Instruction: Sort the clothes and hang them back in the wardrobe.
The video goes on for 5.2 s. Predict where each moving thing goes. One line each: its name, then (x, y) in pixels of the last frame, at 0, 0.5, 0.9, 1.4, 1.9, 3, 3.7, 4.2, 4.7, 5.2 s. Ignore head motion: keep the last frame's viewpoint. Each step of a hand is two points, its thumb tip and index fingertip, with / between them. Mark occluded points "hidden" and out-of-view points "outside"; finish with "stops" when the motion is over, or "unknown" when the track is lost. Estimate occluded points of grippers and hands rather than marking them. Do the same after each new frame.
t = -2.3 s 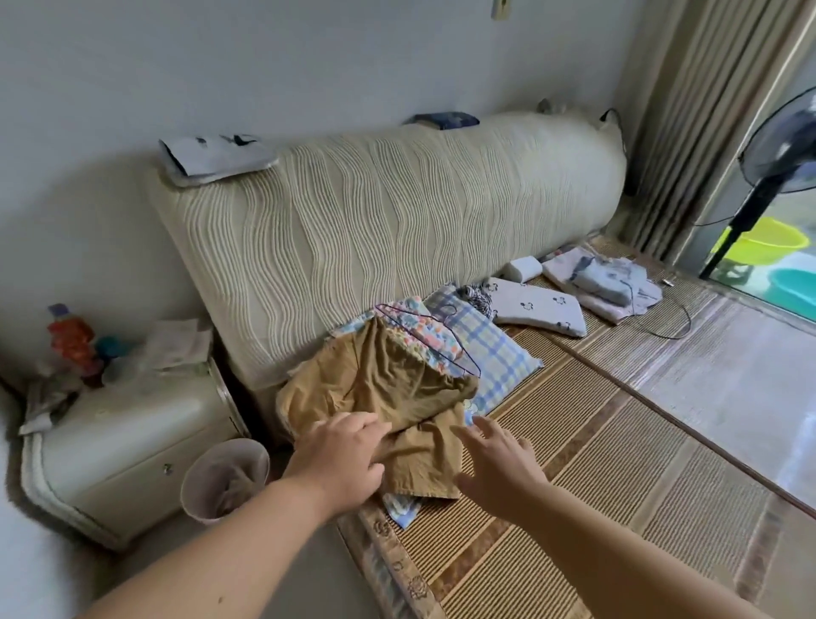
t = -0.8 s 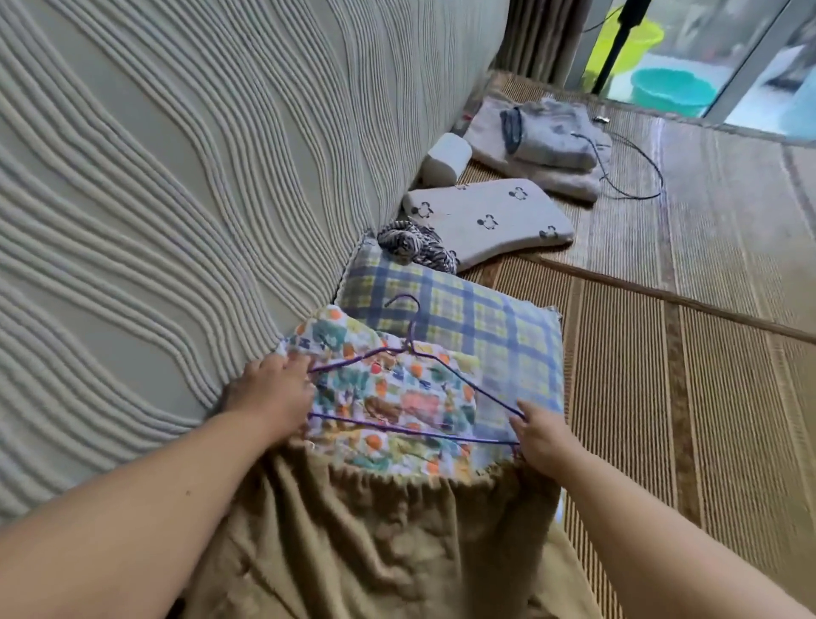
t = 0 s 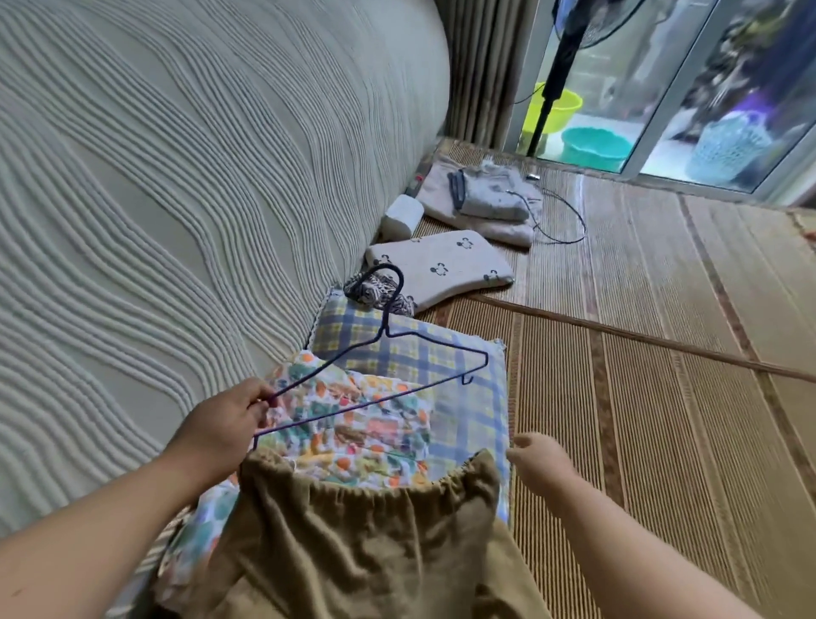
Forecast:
khaki shorts on purple hanger: (363, 530) (367, 543) outside hidden hidden hidden hidden hidden hidden hidden
left hand: (263, 405)/(275, 411) (292, 400)/(295, 406) (347, 324)/(362, 339) unknown
right hand: (506, 451)/(512, 440) (499, 460)/(493, 467) (806, 489)/(775, 492) unknown

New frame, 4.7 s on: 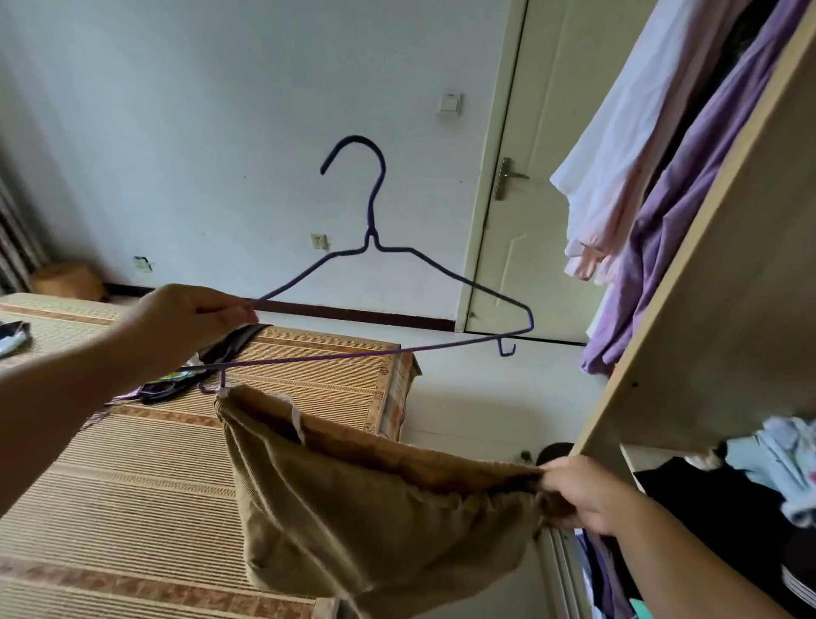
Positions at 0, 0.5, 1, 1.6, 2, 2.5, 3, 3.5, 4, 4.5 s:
khaki shorts on purple hanger: (383, 504) (390, 490) (383, 465) (510, 457) (732, 428) outside outside outside outside outside
left hand: (249, 310)/(262, 325) (263, 337)/(262, 338) (284, 334)/(287, 330) (417, 277)/(430, 284) (587, 204)/(607, 210) outside outside outside outside outside
right hand: (536, 492)/(526, 491) (536, 395)/(526, 397) (529, 399)/(524, 390) (728, 333)/(708, 337) outside unknown

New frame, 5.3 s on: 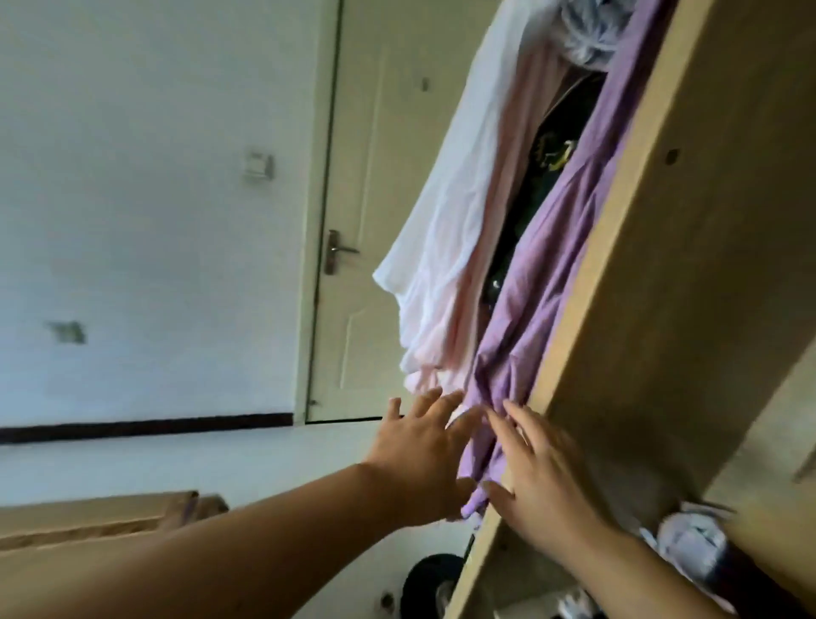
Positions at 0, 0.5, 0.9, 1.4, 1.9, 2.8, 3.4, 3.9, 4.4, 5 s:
left hand: (480, 474)/(486, 394) (186, 478)/(185, 440) (162, 402)/(153, 378) (215, 324)/(203, 317) (147, 311)/(132, 305) outside outside outside outside outside
right hand: (480, 513)/(484, 420) (230, 460)/(221, 417) (195, 397)/(190, 371) (248, 319)/(240, 312) (175, 299)/(163, 295) outside outside outside outside outside

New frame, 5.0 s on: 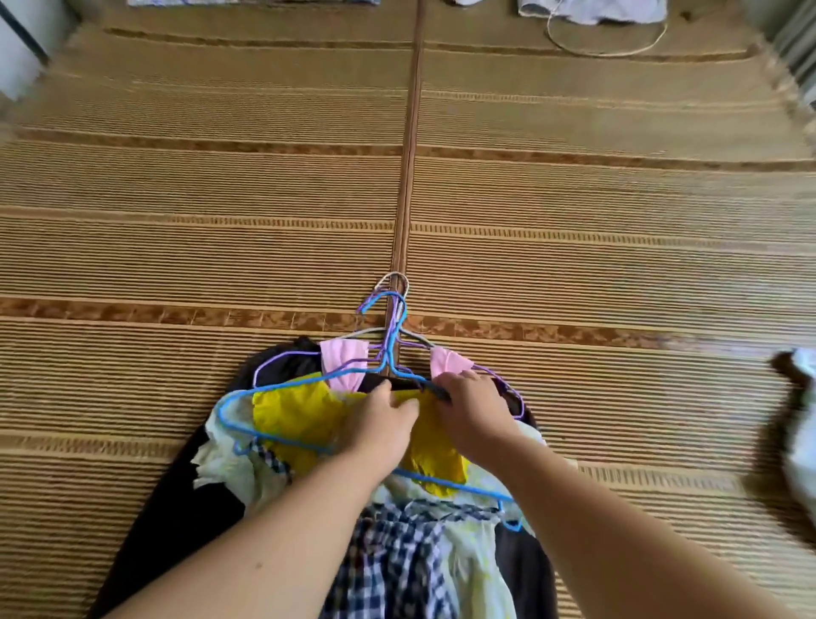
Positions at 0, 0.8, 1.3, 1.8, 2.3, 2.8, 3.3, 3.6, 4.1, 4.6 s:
bunch of clothes on hangers: (376, 498) (386, 480) (360, 471) (352, 476) outside hidden hidden hidden hidden hidden
left hand: (422, 398)/(404, 390) (426, 354)/(421, 367) (400, 375)/(403, 409) (397, 395)/(398, 414) unknown
right hand: (441, 397)/(427, 381) (471, 337)/(461, 329) (417, 359)/(424, 365) (400, 393)/(390, 400) unknown

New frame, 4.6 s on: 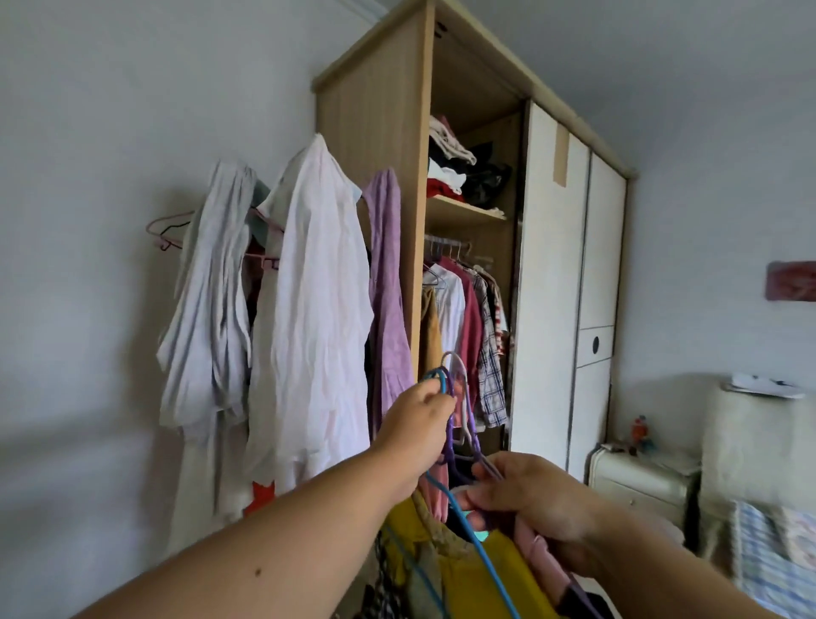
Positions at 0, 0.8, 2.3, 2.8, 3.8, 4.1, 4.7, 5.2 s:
bunch of clothes on hangers: (465, 562) (445, 468) (474, 308) (458, 282) (409, 263) (406, 264) (413, 271) (427, 281)
left hand: (450, 400)/(471, 401) (450, 355)/(455, 355) (468, 259)/(472, 262) (443, 240)/(438, 240) (396, 226)/(385, 222) (387, 228)/(380, 223) (387, 229)/(377, 223) (412, 245)/(405, 227)
right hand: (468, 502)/(468, 494) (459, 406)/(448, 413) (469, 290)/(470, 290) (443, 265)/(438, 258) (392, 244)/(391, 240) (390, 247)/(396, 246) (403, 250)/(408, 254) (419, 255)/(420, 235)

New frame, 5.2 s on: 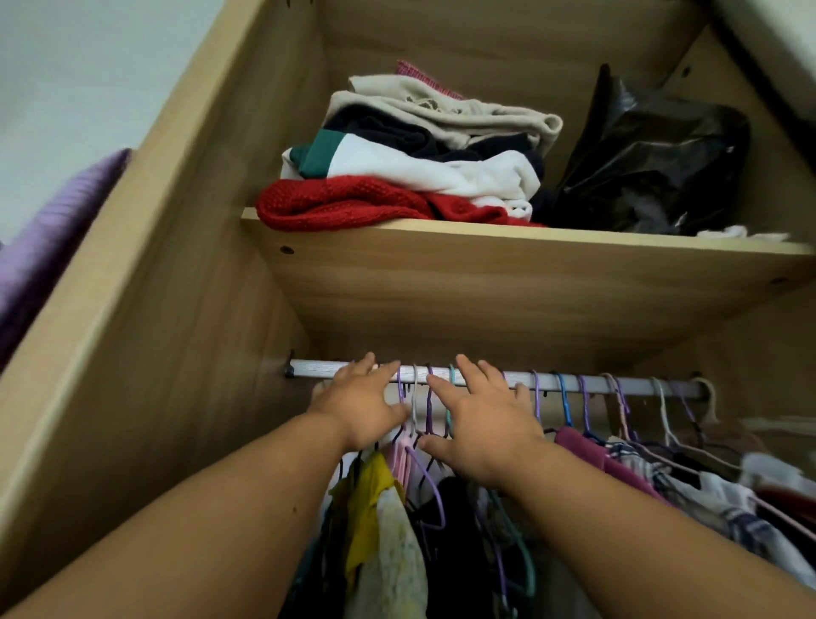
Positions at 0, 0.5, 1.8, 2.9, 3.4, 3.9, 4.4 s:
white sliding wardrobe door: (778, 57) (778, 57) outside outside (814, 362) (649, 352) (588, 349)
left hand: (412, 401)/(398, 351) outside outside outside/(620, 528) outside/(462, 501) outside/(238, 489) outside/(165, 492)
right hand: (413, 431)/(426, 364) outside/(800, 364) outside outside/(731, 508) outside/(492, 508) outside/(340, 540) outside/(282, 530)

